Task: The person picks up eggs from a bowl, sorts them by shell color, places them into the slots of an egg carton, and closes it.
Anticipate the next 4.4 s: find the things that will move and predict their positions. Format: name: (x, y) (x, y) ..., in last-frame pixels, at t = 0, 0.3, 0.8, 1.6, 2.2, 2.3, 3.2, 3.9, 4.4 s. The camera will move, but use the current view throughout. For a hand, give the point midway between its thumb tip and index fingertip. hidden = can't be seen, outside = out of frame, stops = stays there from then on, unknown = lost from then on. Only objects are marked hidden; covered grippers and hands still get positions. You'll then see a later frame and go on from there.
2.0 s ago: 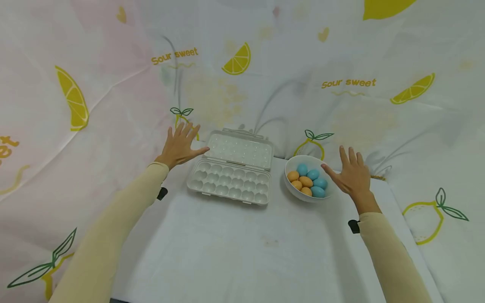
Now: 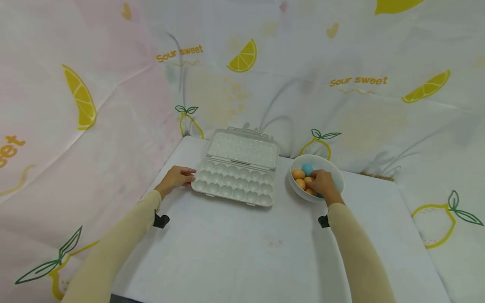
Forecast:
orange egg: (308, 180) (309, 179) (301, 160) (237, 153) (217, 163) (217, 163) (208, 164) stops
right hand: (305, 181) (306, 179) (297, 159) (231, 152) (212, 162) (211, 162) (206, 163) (231, 148) (286, 151)

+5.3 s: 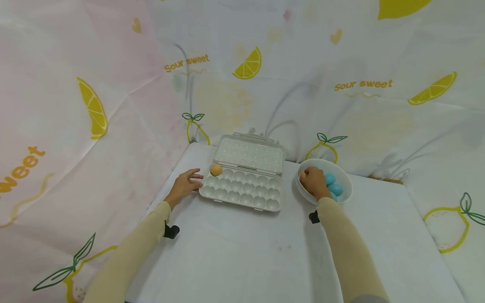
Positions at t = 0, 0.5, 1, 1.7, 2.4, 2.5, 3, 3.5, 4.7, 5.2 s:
orange egg: (303, 177) (305, 173) (305, 161) (271, 157) (235, 165) (232, 166) (228, 169) (226, 172) stops
right hand: (301, 175) (301, 176) (300, 161) (265, 156) (229, 164) (226, 166) (222, 169) (222, 172) (281, 160) (302, 176)

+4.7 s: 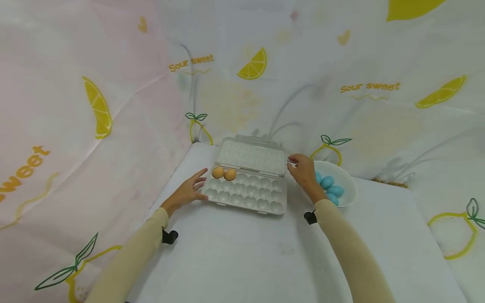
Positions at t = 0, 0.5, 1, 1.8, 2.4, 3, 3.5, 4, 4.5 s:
orange egg: (311, 187) (311, 187) (309, 185) (310, 180) (301, 167) (265, 165) (247, 170) (242, 176) (242, 177)
right hand: (285, 161) (306, 178) (306, 184) (306, 179) (295, 166) (259, 164) (240, 170) (239, 174) (237, 176)

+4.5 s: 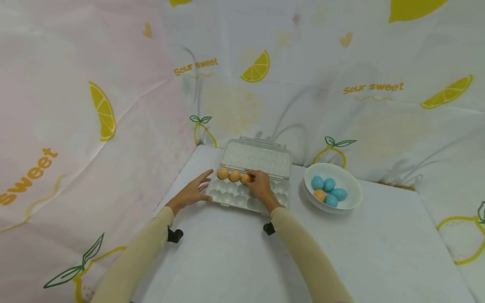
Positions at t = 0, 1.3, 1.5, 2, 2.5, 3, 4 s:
orange egg: (320, 195) (320, 195) (320, 195) (320, 194) (321, 188) (313, 169) (268, 170)
right hand: (241, 178) (318, 186) (319, 189) (315, 193) (317, 184) (306, 168) (262, 171)

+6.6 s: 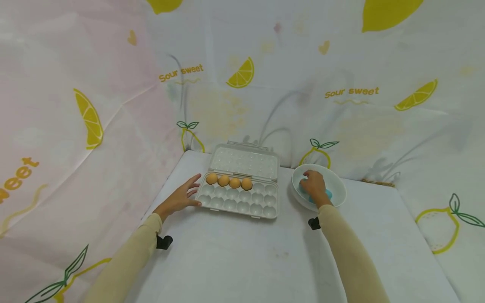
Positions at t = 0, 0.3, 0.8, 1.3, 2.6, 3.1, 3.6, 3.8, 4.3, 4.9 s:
blue egg: hidden hidden (307, 179) (302, 176) (244, 168) (218, 177) (209, 184) (208, 187) stops
right hand: (300, 178) (301, 183) (299, 184) (298, 176) (237, 167) (212, 177) (203, 185) (204, 186) (220, 178) (281, 164)

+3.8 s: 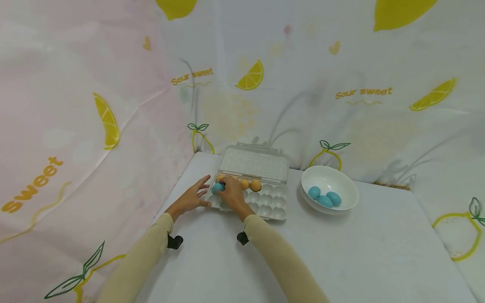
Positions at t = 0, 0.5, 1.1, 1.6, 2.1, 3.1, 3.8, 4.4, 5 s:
blue egg: (333, 199) (333, 199) (333, 199) (333, 199) (333, 198) (325, 177) (286, 169) (242, 181) (232, 191)
right hand: (213, 187) (229, 179) (290, 166) (326, 186) (328, 196) (320, 177) (278, 167) (234, 181) (225, 189)

